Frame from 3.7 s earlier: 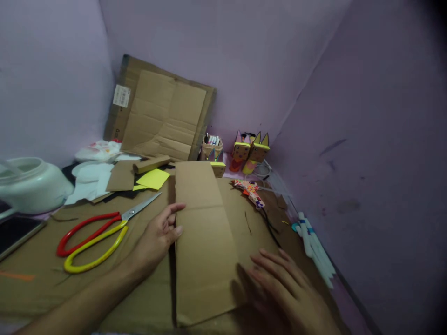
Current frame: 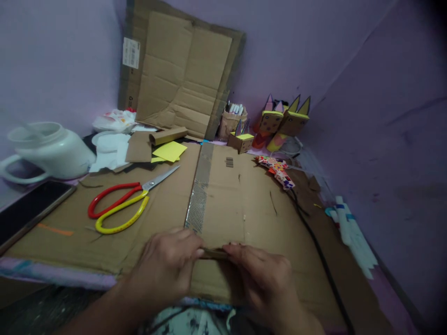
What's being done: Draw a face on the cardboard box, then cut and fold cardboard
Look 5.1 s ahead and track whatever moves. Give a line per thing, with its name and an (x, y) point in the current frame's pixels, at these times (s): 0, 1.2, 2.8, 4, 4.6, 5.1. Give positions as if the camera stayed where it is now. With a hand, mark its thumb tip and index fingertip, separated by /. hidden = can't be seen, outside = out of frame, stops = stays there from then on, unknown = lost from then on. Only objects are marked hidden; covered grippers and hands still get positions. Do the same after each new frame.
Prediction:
long cardboard strip with tape and barcode: (215, 200) (215, 202) (215, 199) (217, 188) (217, 196) (216, 217)
left hand: (195, 248)/(203, 257) (199, 251)/(203, 256) (208, 234)/(205, 226) (201, 212)/(204, 209) (196, 247)/(204, 226) (189, 246)/(212, 240)
right hand: (242, 262)/(221, 253) (226, 255)/(228, 255) (222, 249)/(228, 230) (230, 210)/(228, 203) (239, 223)/(241, 223) (244, 271)/(225, 243)

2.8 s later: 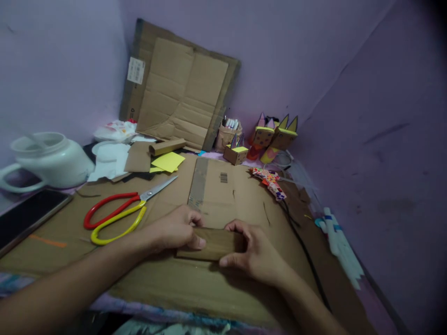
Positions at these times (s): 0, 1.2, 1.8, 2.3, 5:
long cardboard strip with tape and barcode: (212, 209) (213, 199) (214, 207) (213, 228) (213, 235)
left hand: (204, 245)/(202, 236) (197, 223)/(200, 220) (192, 258)/(201, 236) (186, 257)/(208, 251) (187, 252)/(201, 248)
right hand: (217, 260)/(223, 240) (225, 221)/(223, 214) (234, 234)/(236, 233) (238, 282)/(221, 254) (231, 256)/(223, 258)

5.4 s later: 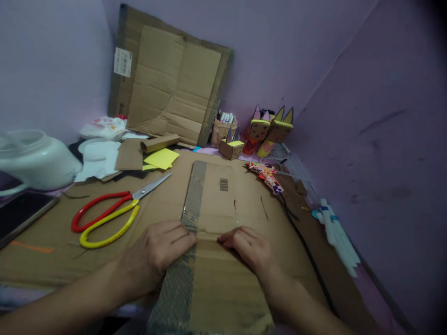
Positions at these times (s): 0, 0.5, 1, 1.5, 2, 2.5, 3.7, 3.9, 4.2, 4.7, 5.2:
long cardboard strip with tape and barcode: (211, 233) (212, 214) (210, 206) (210, 206) (210, 213) (210, 216) (216, 220) (213, 221) (215, 223) stops
left hand: (188, 251)/(201, 246) (188, 243)/(195, 240) (190, 250)/(200, 238) (192, 252)/(202, 237) (189, 255)/(202, 240) (187, 254)/(194, 244) (172, 218)/(179, 207) (176, 214)/(177, 205) (175, 218)/(179, 214) (181, 221)/(184, 214) (185, 233)/(188, 216)
right hand: (229, 252)/(222, 253) (228, 254)/(224, 224) (241, 219)/(250, 211) (245, 232)/(232, 213) (219, 265)/(223, 222) (218, 265)/(222, 246) (231, 285)/(212, 274) (226, 293)/(218, 286) (221, 314)/(231, 293) (219, 332)/(222, 290) (222, 298)/(219, 297)

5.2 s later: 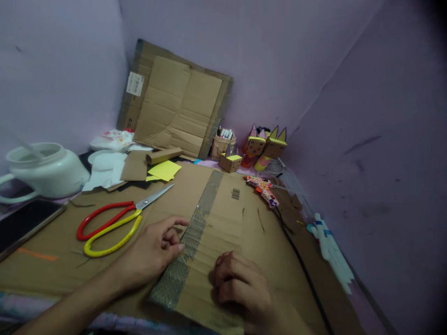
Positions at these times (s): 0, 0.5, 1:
long cardboard strip with tape and barcode: (213, 237) (205, 238) (192, 228)
left hand: (185, 244)/(188, 227) (172, 231)/(179, 220) (167, 244)/(167, 245)
right hand: (220, 307)/(216, 308) (213, 275)/(198, 268) (222, 269)/(204, 252)

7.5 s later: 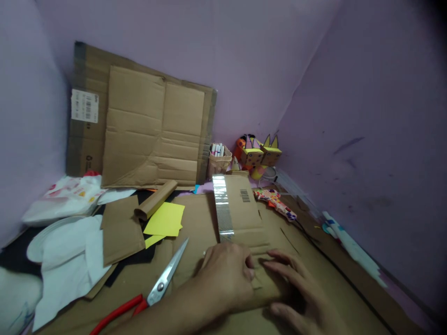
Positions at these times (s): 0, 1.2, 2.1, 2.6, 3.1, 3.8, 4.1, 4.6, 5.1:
long cardboard strip with tape and barcode: (243, 242) (247, 241) (233, 224) (239, 233) (247, 219) (259, 209) (255, 212) (255, 216) (233, 202)
left hand: (250, 273)/(255, 274) (252, 303)/(252, 292) (237, 263)/(230, 250) (238, 259)/(230, 265) (249, 283)/(231, 276) (235, 295)/(228, 286) (247, 279)/(216, 247) (265, 281)/(252, 256) (254, 274)/(230, 237)
right hand: (273, 300)/(267, 270) (279, 313)/(260, 272) (261, 252)/(250, 248) (263, 253)/(260, 257) (291, 271)/(267, 218) (316, 306)/(273, 240) (292, 288)/(270, 239) (282, 287)/(265, 248) (278, 261)/(271, 227)

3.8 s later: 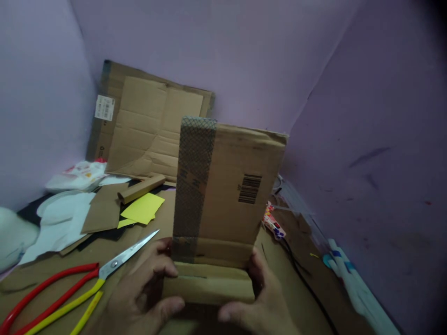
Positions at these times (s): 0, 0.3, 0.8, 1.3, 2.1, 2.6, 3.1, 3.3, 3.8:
long cardboard strip with tape and barcode: (222, 212) (215, 215) (214, 218) (199, 202) (202, 234) (199, 242) (199, 254) (199, 257) (196, 279)
left hand: (171, 291)/(166, 280) (181, 277)/(169, 240) (196, 285)/(197, 258) (193, 276)/(186, 234) (178, 270)/(179, 277) (172, 300)/(179, 311) outside outside/(164, 326) (191, 193)/(188, 188)
right hand: (225, 326)/(225, 248) (217, 300)/(222, 245) (213, 298)/(216, 254) (226, 272)/(238, 237) (219, 277)/(222, 270) (215, 296)/(217, 293) (226, 298)/(212, 287) (233, 314)/(213, 304) outside/(220, 326)

